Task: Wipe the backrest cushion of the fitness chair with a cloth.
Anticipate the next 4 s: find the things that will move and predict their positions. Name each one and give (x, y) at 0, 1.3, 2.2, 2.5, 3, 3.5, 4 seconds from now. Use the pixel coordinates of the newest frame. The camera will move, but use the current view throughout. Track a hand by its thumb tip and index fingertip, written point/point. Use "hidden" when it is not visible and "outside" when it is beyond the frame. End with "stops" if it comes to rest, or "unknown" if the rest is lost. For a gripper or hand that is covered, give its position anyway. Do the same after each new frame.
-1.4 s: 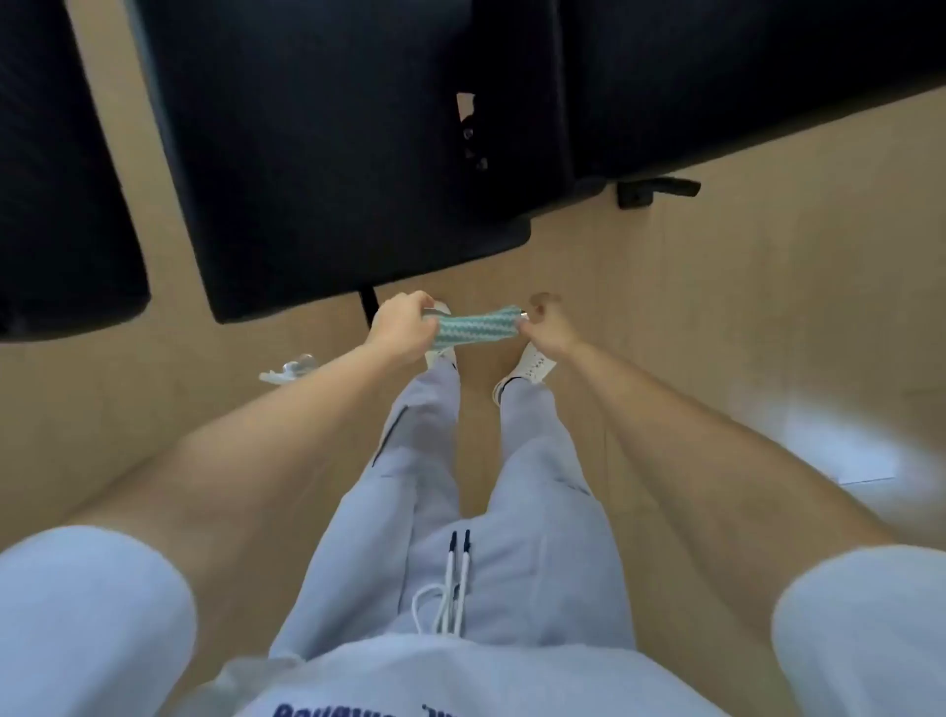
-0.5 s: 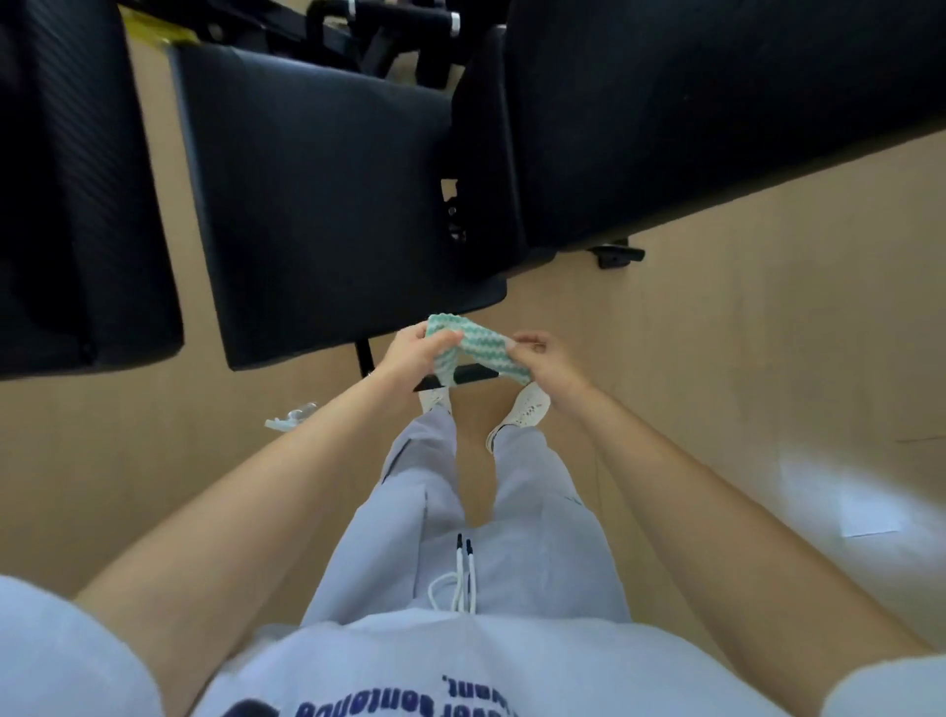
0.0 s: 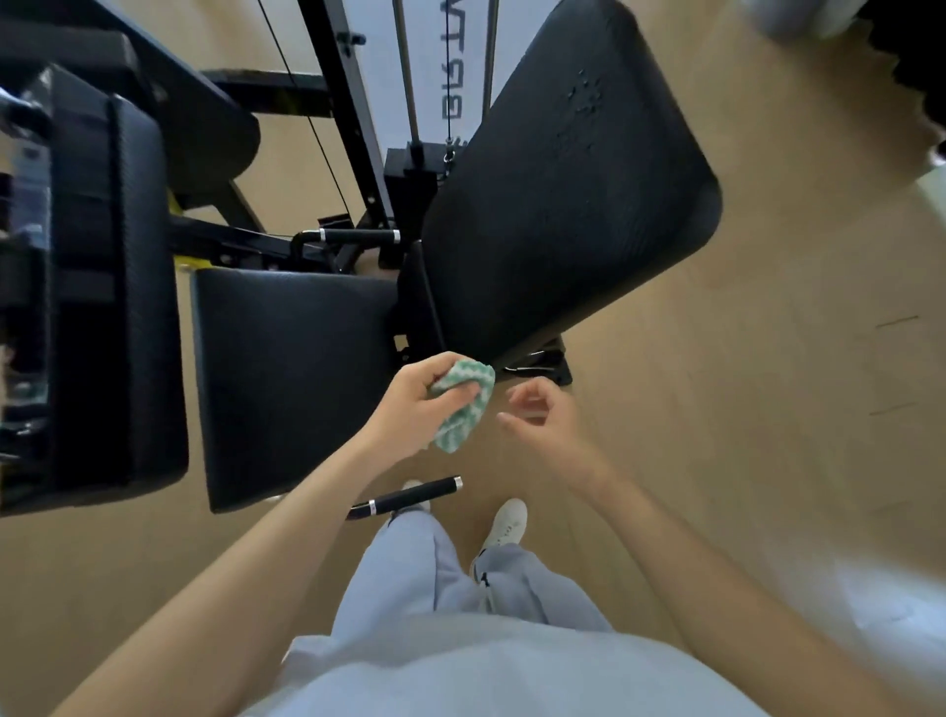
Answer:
green and white zigzag cloth: (464, 402) (594, 210) (469, 212) (509, 273) (440, 247) (463, 335) (475, 176)
left hand: (473, 385)/(483, 379) (633, 253)/(640, 198) (479, 190)/(460, 176) (544, 295)/(523, 249) (451, 220)/(434, 210) (474, 340)/(472, 324) (504, 156)/(480, 130)
right hand: (493, 415)/(503, 405) (663, 151)/(680, 127) (560, 257)/(638, 259) (565, 266)/(634, 260) (551, 280)/(585, 286) (532, 287)/(566, 294) (526, 291)/(565, 297)

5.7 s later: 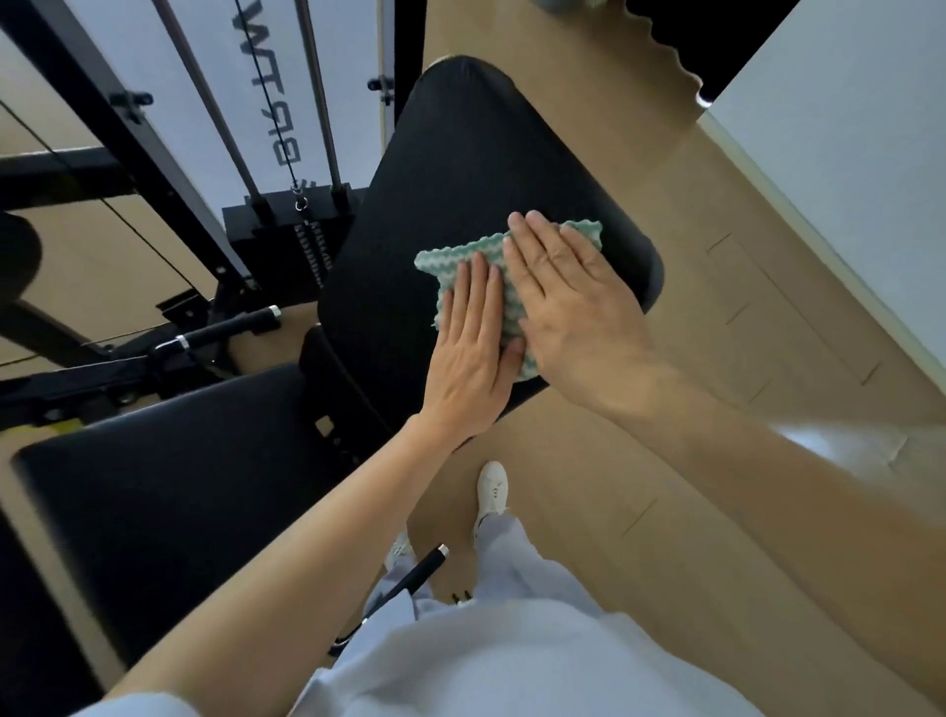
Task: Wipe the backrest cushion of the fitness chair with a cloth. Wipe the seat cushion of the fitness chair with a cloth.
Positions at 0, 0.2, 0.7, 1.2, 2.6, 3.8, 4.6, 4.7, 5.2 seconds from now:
green and white zigzag cloth: (506, 288) (492, 259) (464, 209) (484, 332) (506, 117) (559, 222) (429, 167) (418, 196) (404, 202)
left hand: (512, 329)/(484, 271) (496, 267)/(462, 207) (467, 230)/(421, 181) (466, 313)/(452, 300) (487, 38)/outside (564, 223)/(526, 166) (383, 135)/(386, 144) (371, 186)/(370, 179) (353, 310)/(323, 310)
right hand: (518, 308)/(517, 229) (497, 257)/(485, 172) (468, 209)/(444, 127) (536, 296)/(508, 292) (559, 33)/(539, 10) (578, 213)/(582, 147) (388, 113)/(407, 111) (375, 163)/(389, 145) (372, 253)/(365, 185)

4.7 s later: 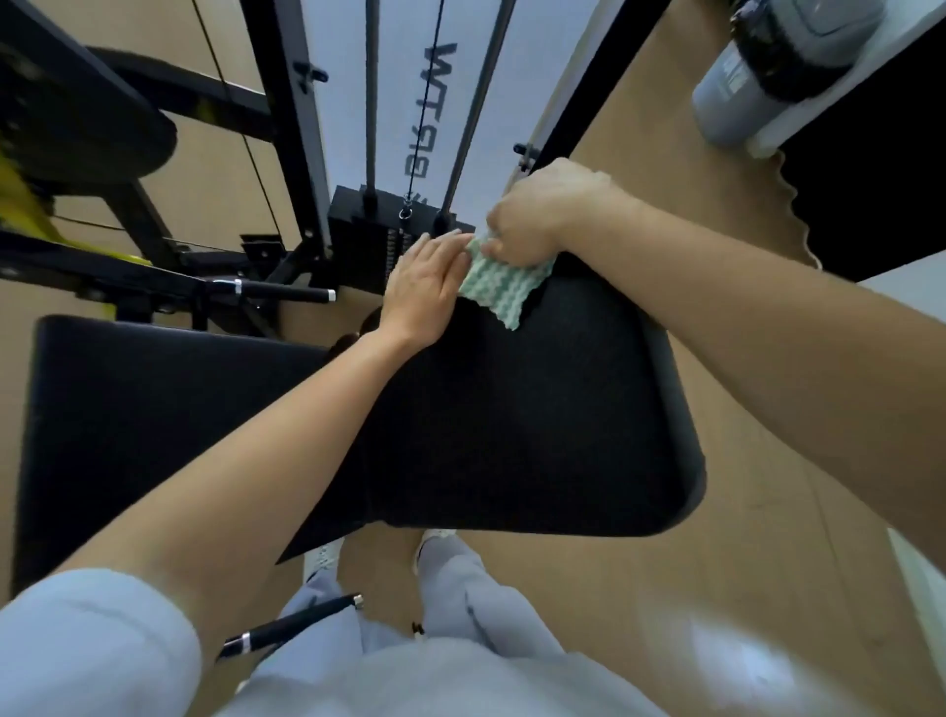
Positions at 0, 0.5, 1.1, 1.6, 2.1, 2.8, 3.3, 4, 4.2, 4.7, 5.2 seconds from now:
green and white zigzag cloth: (503, 281) (487, 280) (376, 382) (388, 333) (400, 427) (407, 427) (387, 475) (477, 477) (459, 474) (515, 505) (486, 507)
left hand: (465, 251)/(468, 241) (393, 344)/(368, 326) (362, 418)/(345, 400) (356, 423)/(340, 402) (353, 449)/(340, 439) (366, 457)/(345, 429) (355, 520)/(354, 483) (473, 527)/(422, 458) (445, 524)/(400, 466) (512, 532)/(484, 461) (468, 526)/(443, 469)
right hand: (477, 240)/(500, 225) (434, 312)/(461, 246) (354, 425)/(346, 365) (352, 361)/(350, 308) (368, 478)/(354, 412) (370, 478)/(368, 402) (379, 517)/(351, 470) (486, 518)/(465, 478) (472, 515)/(446, 477) (523, 558)/(529, 520) (473, 554)/(526, 514)

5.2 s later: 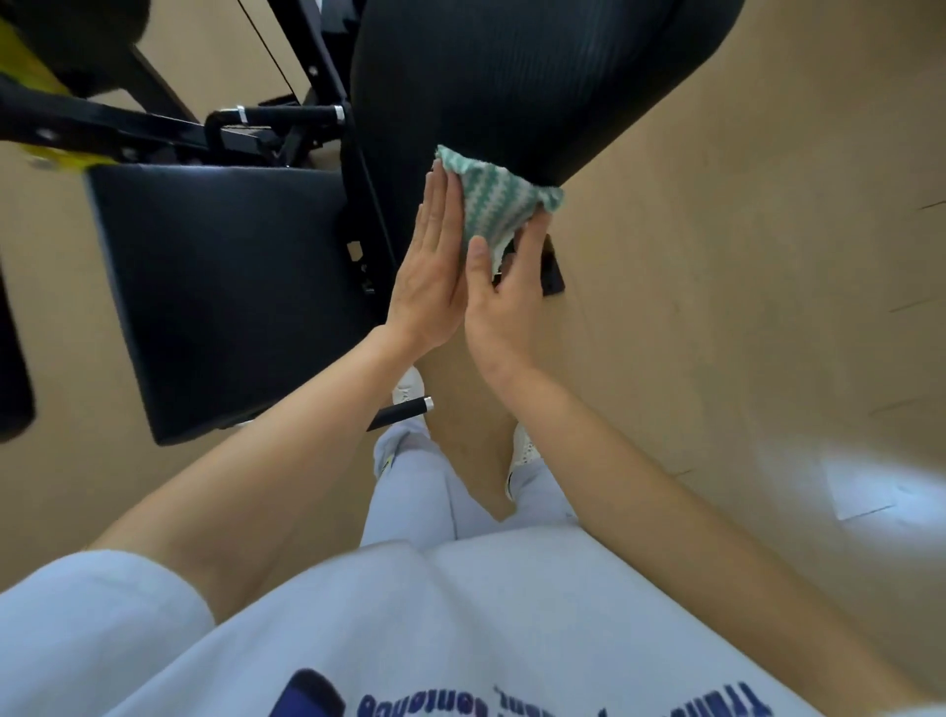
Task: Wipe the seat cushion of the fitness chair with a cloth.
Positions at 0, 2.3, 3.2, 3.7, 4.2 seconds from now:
green and white zigzag cloth: (492, 203) (568, 181) outside (452, 188) (340, 256)
left hand: (484, 246)/(442, 182) (576, 174)/(576, 159) (502, 227)/(480, 149) (409, 304)/(419, 285) (321, 261)/(336, 243)
right hand: (474, 234)/(535, 190) (589, 158)/(567, 138) outside (453, 251)/(450, 235) (308, 249)/(323, 238)

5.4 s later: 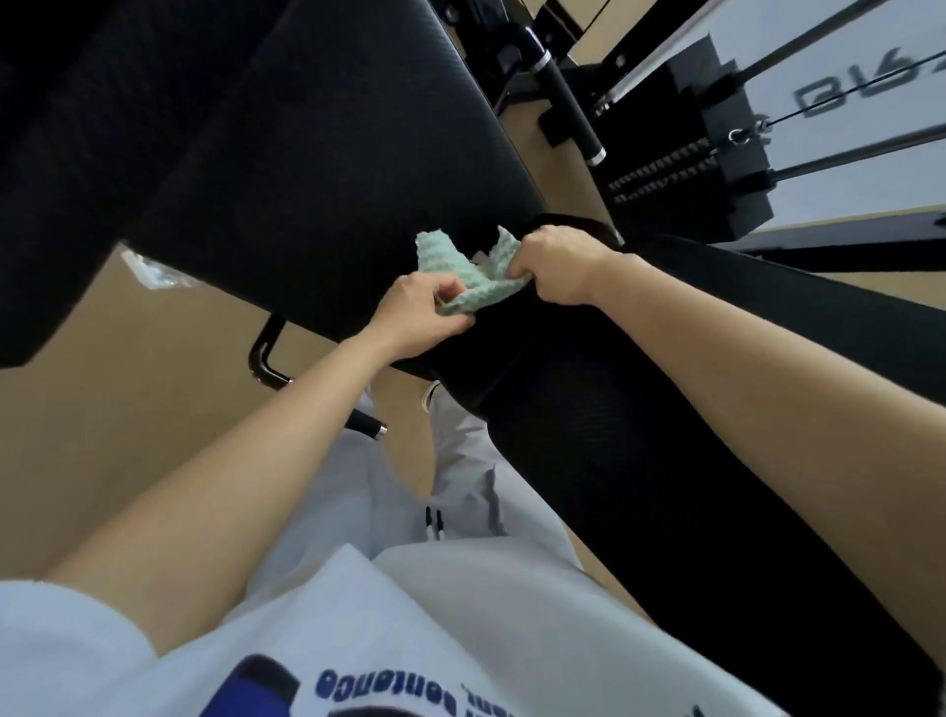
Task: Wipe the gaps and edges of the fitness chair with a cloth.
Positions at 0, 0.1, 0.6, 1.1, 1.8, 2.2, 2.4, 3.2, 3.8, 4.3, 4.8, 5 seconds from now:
green and white zigzag cloth: (473, 275) (478, 315) (475, 298) (557, 233) (513, 328) (492, 364) (489, 368) (574, 262) (595, 241) (562, 241) (550, 231) (565, 240)
left hand: (472, 320)/(467, 313) (476, 332)/(481, 346) (478, 326)/(472, 298) (573, 248)/(556, 214) (492, 366)/(486, 353) (470, 420)/(477, 410) (474, 427)/(476, 413) (545, 299)/(544, 292) (591, 240)/(592, 211) (557, 251)/(543, 226) (515, 214)/(516, 231) (556, 207)/(556, 205)
right hand: (546, 280)/(513, 286) (531, 306)/(530, 316) (493, 305)/(492, 273) (585, 251)/(583, 206) (549, 302)/(537, 291) (531, 341)/(520, 335) (536, 338)/(529, 336) (616, 218)/(630, 211) (625, 213)/(626, 205) (565, 221)/(556, 225) (557, 215)/(550, 202) (576, 231)/(560, 207)

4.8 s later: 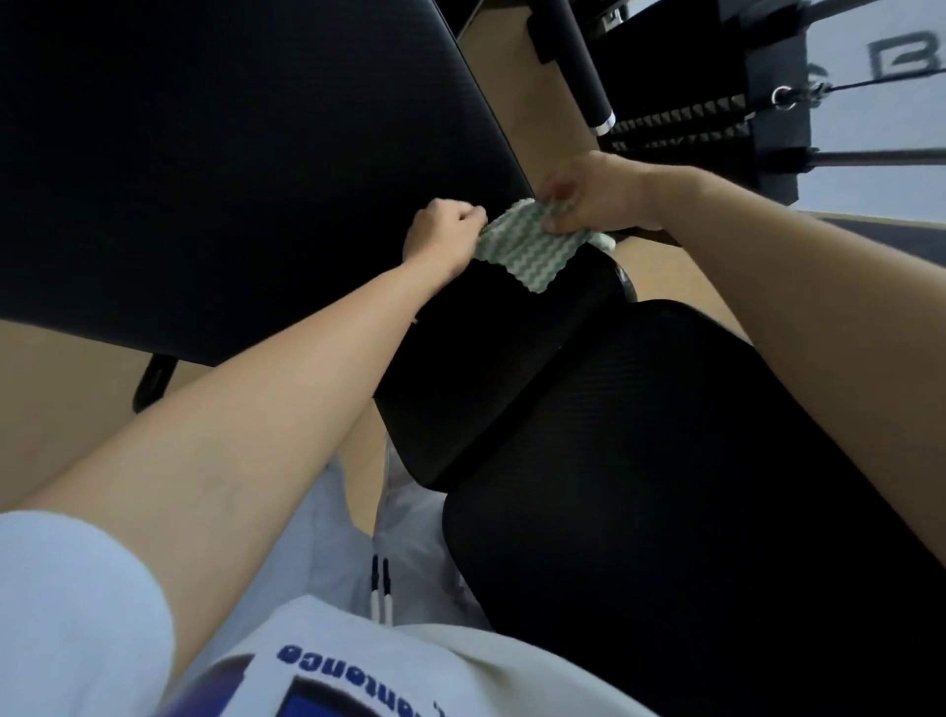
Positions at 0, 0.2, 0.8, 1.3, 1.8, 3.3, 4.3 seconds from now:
green and white zigzag cloth: (535, 244) (554, 258) (491, 267) (459, 296) (404, 363) (399, 408) (538, 277)
left hand: (489, 214)/(490, 238) (544, 212)/(545, 204) (462, 275)/(471, 286) (434, 311)/(443, 292) (372, 394)/(381, 405) (400, 448)/(405, 437) (532, 287)/(536, 251)
right hand: (545, 229)/(537, 202) (569, 256)/(549, 209) (488, 248)/(478, 242) (447, 277)/(473, 260) (383, 391)/(386, 359) (403, 468)/(366, 412) (533, 339)/(536, 261)

